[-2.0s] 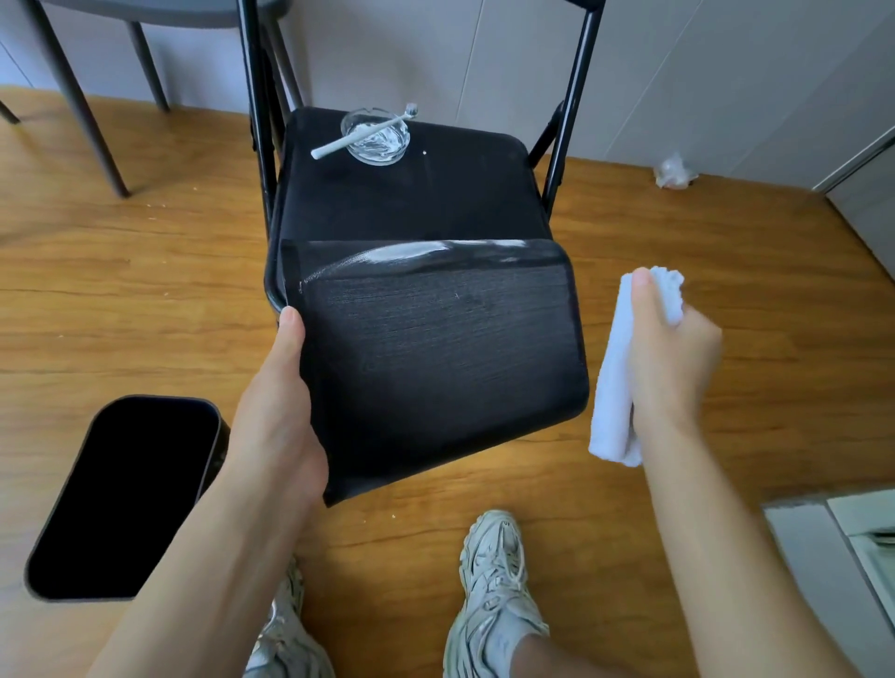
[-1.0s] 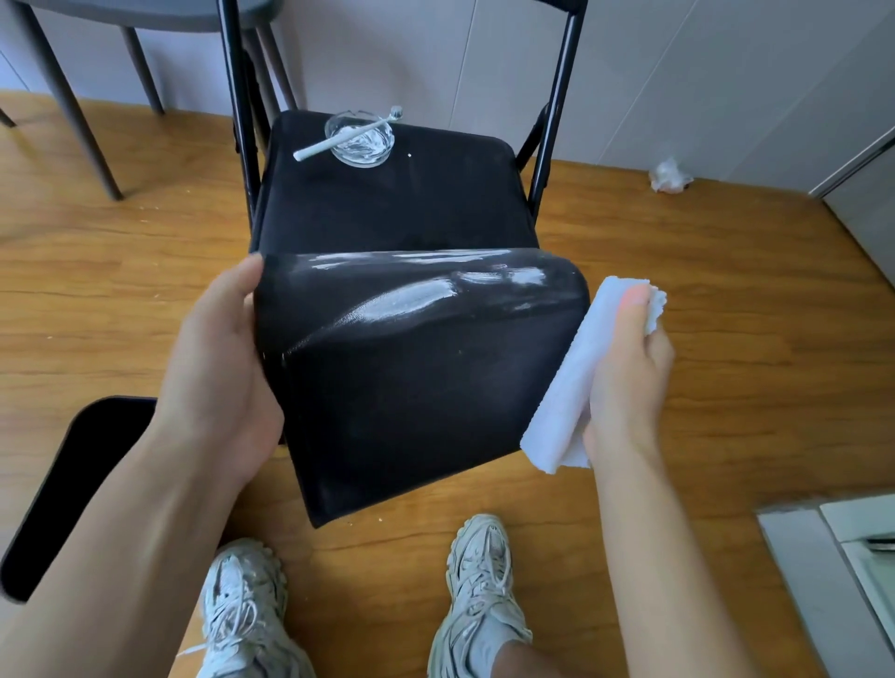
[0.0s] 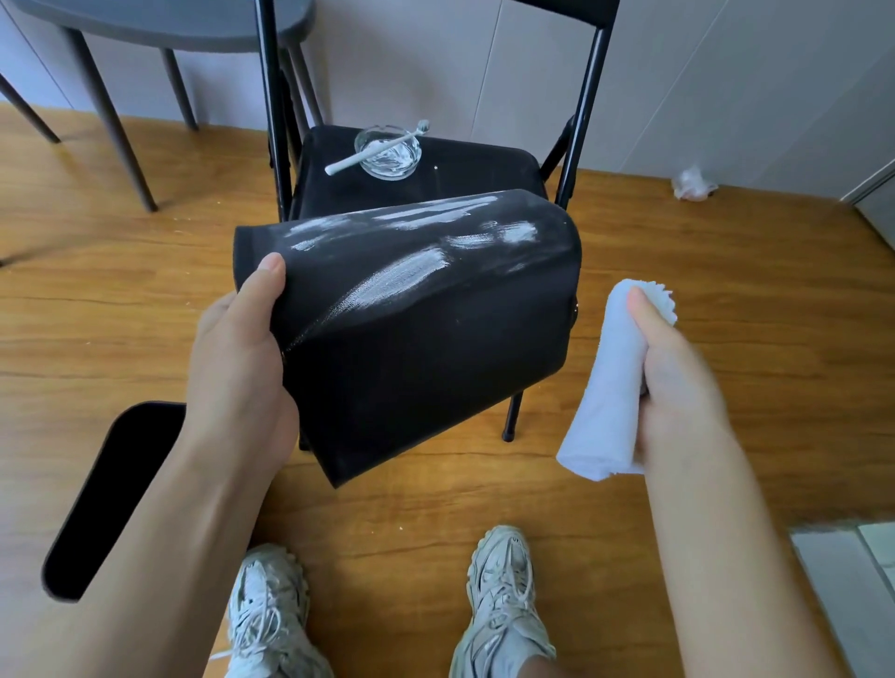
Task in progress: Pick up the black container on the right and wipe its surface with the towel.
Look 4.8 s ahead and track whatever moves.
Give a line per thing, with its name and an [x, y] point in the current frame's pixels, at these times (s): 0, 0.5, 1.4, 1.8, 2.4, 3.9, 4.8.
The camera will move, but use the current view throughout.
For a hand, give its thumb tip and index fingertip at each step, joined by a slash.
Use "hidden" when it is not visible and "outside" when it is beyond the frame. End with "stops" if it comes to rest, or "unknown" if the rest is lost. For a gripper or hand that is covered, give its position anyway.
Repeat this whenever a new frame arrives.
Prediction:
black plastic bin: [413, 322] [427, 311] [424, 322] [398, 354] [417, 421] [443, 384] [423, 390]
white towel: [614, 380] [638, 329] [587, 329] [431, 301] [496, 380] [414, 433] [385, 448]
left hand: [281, 252]/[318, 251] [300, 256]/[341, 254] [309, 271]/[349, 275] [302, 296]/[343, 298] [346, 352]/[387, 353] [362, 379]/[383, 427] [331, 384]/[381, 416]
right hand: [647, 291]/[612, 334] [672, 239]/[666, 242] [606, 248]/[614, 264] [398, 285]/[434, 277] [492, 318]/[505, 339] [378, 427]/[394, 417] [354, 442]/[378, 417]

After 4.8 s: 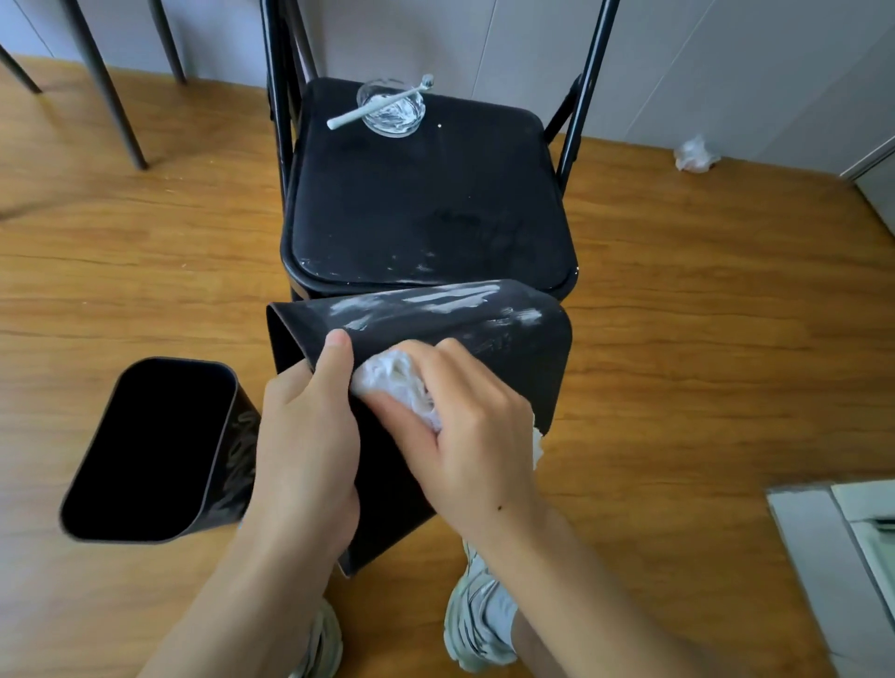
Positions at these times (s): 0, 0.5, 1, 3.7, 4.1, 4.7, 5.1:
black plastic bin: [434, 333] [415, 372] [430, 371] hidden [461, 330] [454, 381] [439, 340]
white towel: [399, 384] [481, 325] [478, 327] [616, 364] [604, 380] [598, 390] [418, 388]
left hand: [345, 325]/[394, 356] [354, 318]/[402, 363] [403, 327]/[394, 390] unknown
right hand: [370, 375]/[390, 357] [463, 307]/[481, 336] [457, 316]/[473, 347] [660, 280]/[645, 306] [642, 281]/[603, 308] [630, 300]/[604, 332] [396, 374]/[414, 384]

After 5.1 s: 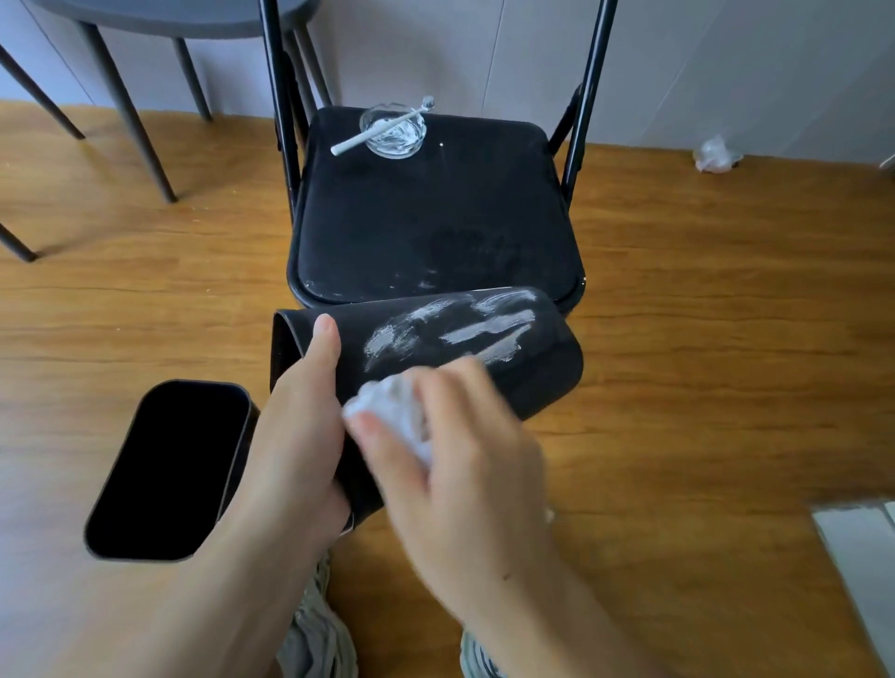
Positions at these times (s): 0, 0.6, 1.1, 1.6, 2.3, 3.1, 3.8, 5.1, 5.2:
black plastic bin: [424, 361] [400, 387] [397, 392] [400, 394] [443, 303] stops
white towel: [394, 412] [525, 393] [536, 402] [535, 409] [482, 331] [552, 309] [552, 317] [589, 285] [535, 289]
left hand: [334, 314]/[401, 355] [328, 319]/[378, 336] [353, 334]/[406, 349] [341, 332]/[397, 351] [346, 263]/[382, 269] [327, 270]/[354, 280] [330, 269]/[358, 283] [329, 264]/[360, 272] [331, 262]/[364, 263]
right hand: [365, 400]/[395, 407] [515, 324]/[544, 358] [530, 337]/[557, 368] [527, 348]/[548, 376] [457, 310]/[478, 307] [523, 279]/[558, 293] [523, 290]/[553, 307] [578, 249]/[611, 266] [515, 263]/[546, 277]

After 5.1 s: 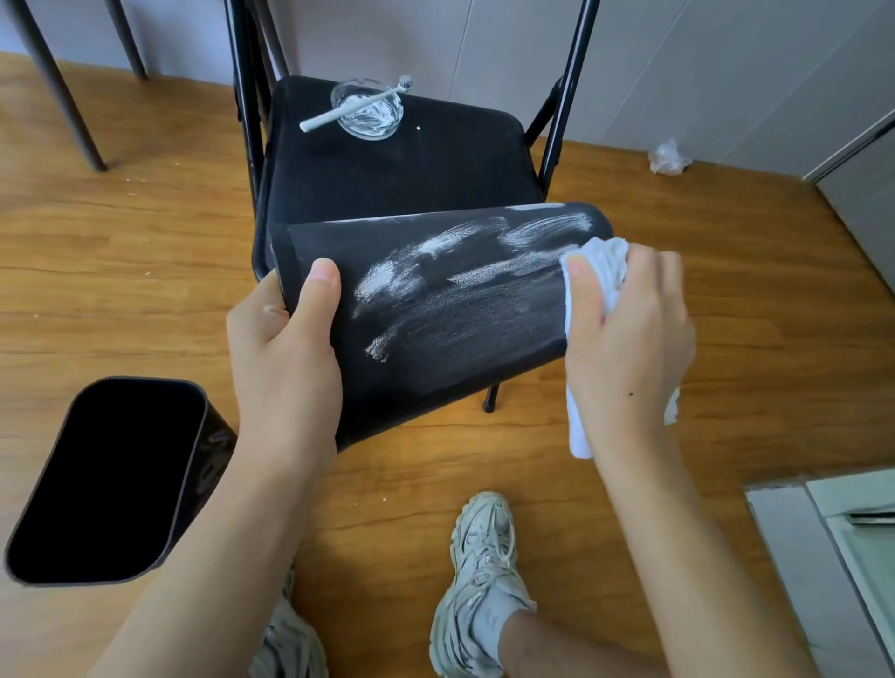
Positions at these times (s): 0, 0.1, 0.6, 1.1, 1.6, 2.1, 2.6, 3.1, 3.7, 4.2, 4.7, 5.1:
black plastic bin: [445, 310] [444, 307] [439, 282] [447, 289] [448, 284] [454, 304] [447, 308] [453, 260] [446, 306] stops
white towel: [590, 287] [542, 290] [432, 327] [387, 377] [383, 361] [573, 340] [537, 348] [428, 307] [564, 332] [498, 344] [661, 330] [603, 319]
left hand: [322, 256]/[358, 267] [323, 254]/[363, 257] [329, 257]/[364, 256] [328, 249]/[362, 267] [334, 255]/[361, 276] [332, 254]/[370, 250] [329, 257]/[368, 259] [333, 266]/[379, 269] [334, 252]/[372, 242] stops
right hand: [583, 250]/[609, 267] [525, 263]/[550, 277] [409, 311]/[435, 298] [362, 374]/[391, 350] [354, 351]/[380, 333] [581, 245]/[601, 257] [531, 251]/[559, 266] [397, 297]/[429, 286] [572, 233]/[593, 253] [485, 264]/[515, 269] [705, 246]/[694, 274] [609, 229]/[618, 244]

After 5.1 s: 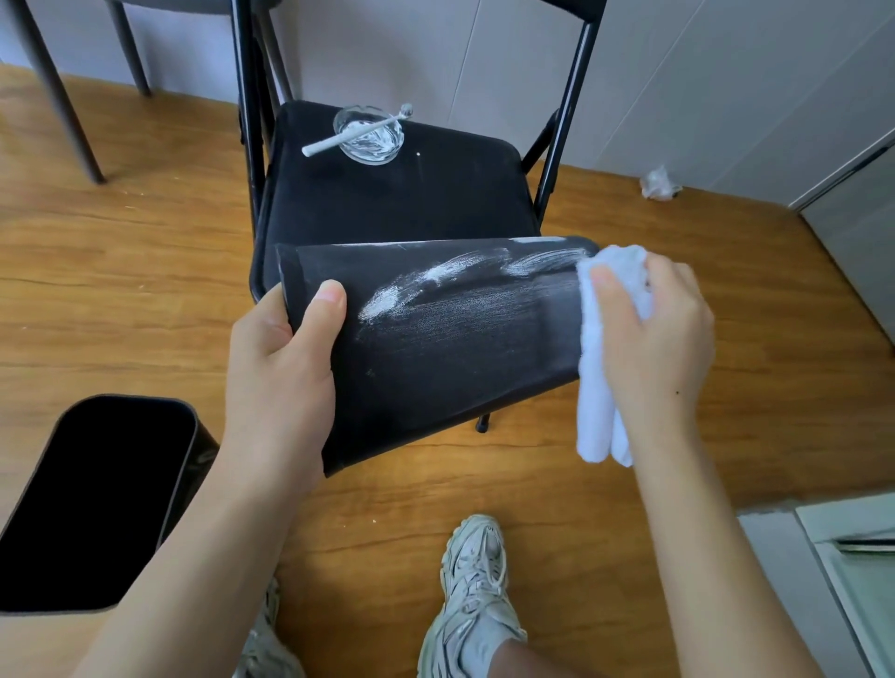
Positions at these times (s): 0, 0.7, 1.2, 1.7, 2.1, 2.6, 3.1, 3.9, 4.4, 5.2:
black plastic bin: [441, 340] [429, 339] [446, 340] [403, 344] [447, 344] [388, 354] [443, 340] [440, 341] [441, 347] [372, 365]
white towel: [597, 352] [455, 377] [642, 366] [425, 351] [606, 322] [413, 317] [582, 330] [579, 331] [563, 328] [397, 361]
left hand: [331, 281]/[369, 281] [330, 272]/[366, 279] [334, 273]/[370, 280] [325, 271]/[369, 290] [324, 279]/[367, 291] [322, 282]/[362, 308] [320, 272]/[355, 303] [302, 264]/[299, 340] [299, 278]/[291, 354] [298, 280]/[304, 354]
right hand: [603, 266]/[611, 280] [450, 312]/[472, 304] [695, 293]/[693, 302] [402, 256]/[436, 273] [629, 225]/[641, 244] [386, 295]/[419, 295] [596, 234]/[607, 261] [585, 232]/[604, 251] [551, 225]/[572, 253] [362, 262]/[403, 278]

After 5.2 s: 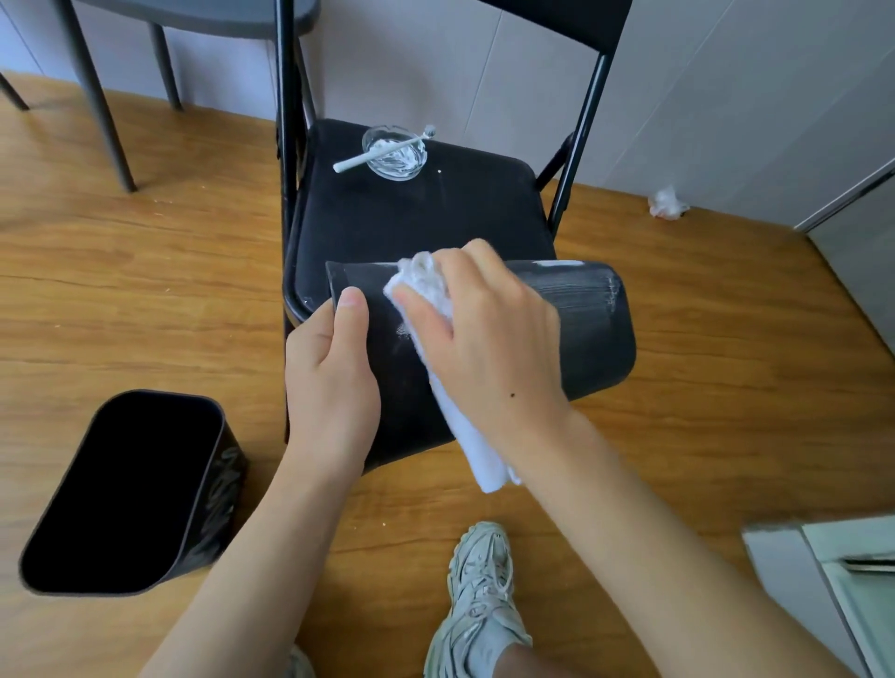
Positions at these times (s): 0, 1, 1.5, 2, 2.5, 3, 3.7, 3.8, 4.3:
black plastic bin: [408, 363] [498, 308] [497, 304] [462, 337] [419, 340] [409, 339] [442, 340] [465, 333] [474, 338]
white towel: [431, 361] [415, 346] [405, 344] [528, 321] [443, 338] [431, 331] [469, 314] [532, 303] [582, 304]
left hand: [344, 285]/[350, 351] [355, 281]/[362, 340] [355, 281]/[366, 341] [350, 275]/[373, 330] [349, 268]/[406, 314] [351, 270]/[371, 334] [349, 272]/[359, 341] [351, 270]/[364, 339] [351, 268]/[368, 336]
right hand: [405, 271]/[438, 286] [389, 330]/[419, 325] [384, 329]/[411, 333] [515, 222]/[542, 230] [421, 247]/[448, 264] [411, 223]/[442, 243] [444, 214]/[473, 238] [516, 207]/[536, 221] [566, 202]/[588, 235]

